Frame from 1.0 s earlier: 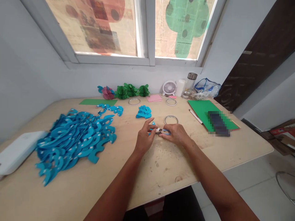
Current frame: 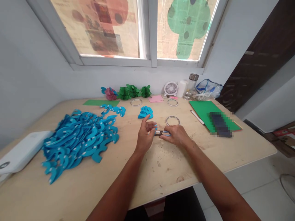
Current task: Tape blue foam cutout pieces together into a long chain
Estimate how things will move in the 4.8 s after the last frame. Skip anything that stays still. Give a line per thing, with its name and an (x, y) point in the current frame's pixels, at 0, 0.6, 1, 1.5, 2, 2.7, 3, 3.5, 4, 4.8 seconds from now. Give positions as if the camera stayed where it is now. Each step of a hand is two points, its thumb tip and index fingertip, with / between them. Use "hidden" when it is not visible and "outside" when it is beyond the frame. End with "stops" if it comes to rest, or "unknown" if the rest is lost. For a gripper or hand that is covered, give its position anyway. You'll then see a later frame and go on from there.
left hand: (155, 128)/(150, 116) (156, 132)/(159, 118) (156, 131)/(157, 117) (155, 132)/(158, 118) (156, 133)/(159, 119) (156, 133)/(157, 118) (154, 133)/(155, 118) (155, 131)/(156, 120) (154, 130)/(155, 119) (155, 132)/(160, 120)

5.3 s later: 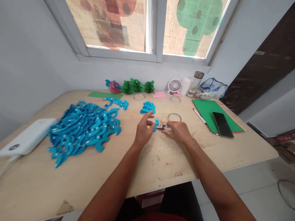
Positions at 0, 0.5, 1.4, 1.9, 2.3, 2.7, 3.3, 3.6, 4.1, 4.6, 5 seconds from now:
blue and silver stapler: (165, 128) (165, 129) (164, 130) (164, 129) (165, 129) (164, 130) (178, 122) (181, 123) (186, 127) stops
left hand: (153, 125)/(153, 112) (156, 128)/(163, 116) (156, 129)/(163, 116) (156, 129)/(161, 115) (155, 128)/(161, 115) (154, 128)/(160, 115) (156, 124)/(150, 113) (156, 124)/(150, 113) (160, 125)/(153, 114) (162, 127)/(158, 116) (162, 128)/(160, 117)
right hand: (163, 131)/(168, 129) (162, 132)/(167, 129) (162, 132)/(166, 129) (162, 132)/(165, 129) (162, 132)/(165, 129) (161, 132)/(165, 129) (174, 123)/(178, 124) (178, 124)/(182, 125) (167, 124)/(166, 125) (164, 127)/(161, 127) (163, 128)/(162, 129)

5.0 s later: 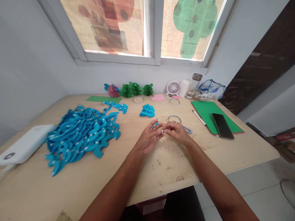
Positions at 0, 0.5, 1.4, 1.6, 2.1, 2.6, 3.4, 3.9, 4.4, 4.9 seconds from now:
curved blue foam cutout: (157, 125) (156, 126) (156, 127) (158, 127) (161, 128) (161, 130) stops
left hand: (162, 132)/(159, 120) (162, 132)/(161, 121) (153, 130)/(155, 118) (153, 131)/(158, 118) (156, 131)/(157, 116) (157, 133)/(159, 117) (158, 128)/(152, 116) stops
right hand: (164, 131)/(162, 132) (163, 133)/(164, 134) (167, 126)/(169, 127) (166, 128)/(167, 129) (166, 129)/(167, 130) (167, 130)/(166, 131) (166, 128)/(167, 130) (163, 130)/(165, 132) (163, 130)/(165, 131) (162, 133)/(163, 135)

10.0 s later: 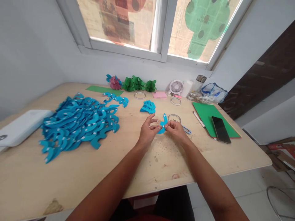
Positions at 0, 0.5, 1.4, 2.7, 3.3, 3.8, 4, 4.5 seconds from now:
curved blue foam cutout: (164, 125) (164, 121) (168, 122) (166, 118) stops
left hand: (162, 127)/(155, 114) (164, 128)/(157, 114) (167, 130)/(163, 114) (162, 126)/(162, 125) (161, 126)/(156, 116) (161, 125)/(155, 115) (162, 126)/(156, 115) (159, 128)/(159, 116)
right hand: (164, 127)/(167, 130) (170, 121)/(168, 123) (168, 121)/(169, 124) (167, 123)/(168, 125) (166, 124)/(167, 126) (167, 123)/(168, 125) (167, 123)/(168, 126) (163, 128)/(163, 130)

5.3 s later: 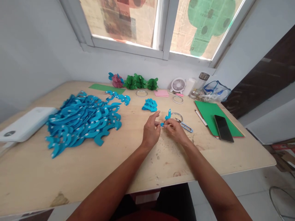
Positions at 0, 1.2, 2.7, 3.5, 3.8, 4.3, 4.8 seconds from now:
curved blue foam cutout: (167, 118) (167, 119) (168, 119) (165, 117) (165, 117) (161, 119) (157, 121)
left hand: (159, 126)/(161, 112) (159, 128)/(164, 114) (159, 126)/(160, 113) (161, 123)/(155, 111) (162, 123)/(156, 111) (163, 121)/(158, 113) (159, 121)/(155, 112)
right hand: (165, 127)/(164, 128) (164, 127)/(164, 128) (165, 125)/(163, 127) (167, 122)/(168, 120) (167, 122)/(166, 126) (162, 126)/(165, 131) (160, 127)/(161, 131)

